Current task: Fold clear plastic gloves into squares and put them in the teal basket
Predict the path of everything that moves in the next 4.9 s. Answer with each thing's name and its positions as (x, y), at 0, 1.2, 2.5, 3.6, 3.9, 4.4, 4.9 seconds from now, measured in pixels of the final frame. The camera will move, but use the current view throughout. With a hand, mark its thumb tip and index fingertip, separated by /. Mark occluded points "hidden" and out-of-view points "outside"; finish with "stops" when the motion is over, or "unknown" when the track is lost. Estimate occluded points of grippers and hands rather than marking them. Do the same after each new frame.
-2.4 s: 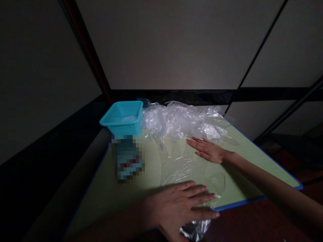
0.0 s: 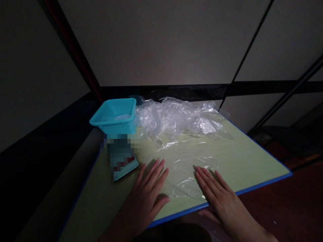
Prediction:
clear plastic glove: (188, 176) (185, 177) (186, 183) (195, 175) (192, 179) (187, 175) (182, 174)
left hand: (167, 195)/(172, 172) (174, 216)/(170, 179) (169, 238)/(169, 188) (192, 185)/(186, 156) (192, 165)/(186, 149) (153, 157)/(158, 155) (152, 155)/(158, 157)
right hand: (199, 207)/(195, 174) (210, 196)/(196, 175) (197, 161)/(186, 146) (188, 150)/(181, 139) (188, 151)/(181, 139) (191, 141)/(185, 137) (189, 141)/(190, 144)

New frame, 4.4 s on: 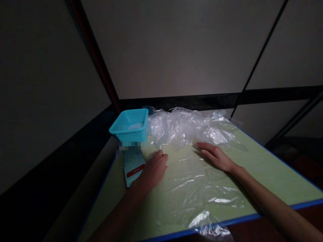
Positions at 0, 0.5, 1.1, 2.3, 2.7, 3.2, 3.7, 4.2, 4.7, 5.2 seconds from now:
clear plastic glove: (198, 188) (192, 187) (192, 186) (199, 189) (200, 188) (204, 189) (202, 191) stops
left hand: (163, 166)/(168, 164) (163, 164)/(168, 166) (161, 154)/(165, 158) (170, 206)/(171, 186) (184, 215)/(190, 185) (196, 170)/(197, 162) (201, 169)/(199, 157) (203, 169)/(198, 157) (203, 168)/(199, 156) (201, 173)/(196, 156)
right hand: (202, 152)/(195, 147) (199, 151)/(200, 155) (198, 144)/(202, 146) (252, 210)/(228, 195) (202, 167)/(194, 157) (202, 158)/(195, 156) (200, 160)/(192, 156) (200, 160)/(192, 155) (199, 167)/(191, 150) (199, 169)/(192, 151)

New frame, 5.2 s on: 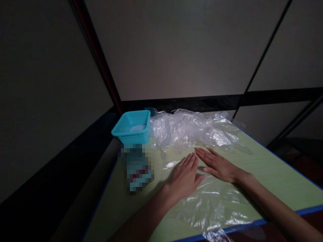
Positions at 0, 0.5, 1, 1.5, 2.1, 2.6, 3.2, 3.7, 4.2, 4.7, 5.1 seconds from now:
clear plastic glove: (206, 195) (202, 195) (203, 194) (206, 190) (205, 191) (206, 193) (202, 190) (204, 192) (202, 186) (204, 189) (205, 192)
left hand: (205, 176)/(199, 158) (188, 181)/(183, 161) (189, 186)/(184, 163) (192, 188)/(188, 165) (192, 187)/(188, 164) (187, 192)/(185, 167) (180, 177)/(184, 169) (184, 181)/(186, 175) (169, 168)/(173, 167) (168, 168)/(172, 157) (174, 171)/(176, 166)

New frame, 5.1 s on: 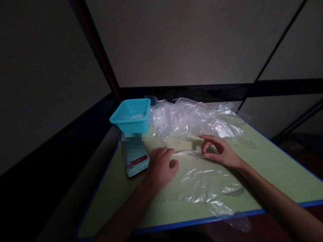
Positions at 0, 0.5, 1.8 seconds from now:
clear plastic glove: (203, 182) (202, 185) (201, 188)
left hand: (173, 160)/(175, 155) (188, 172)/(187, 153) (202, 179)/(189, 153)
right hand: (203, 154)/(199, 138) (199, 168)/(192, 144) (197, 183)/(192, 156)

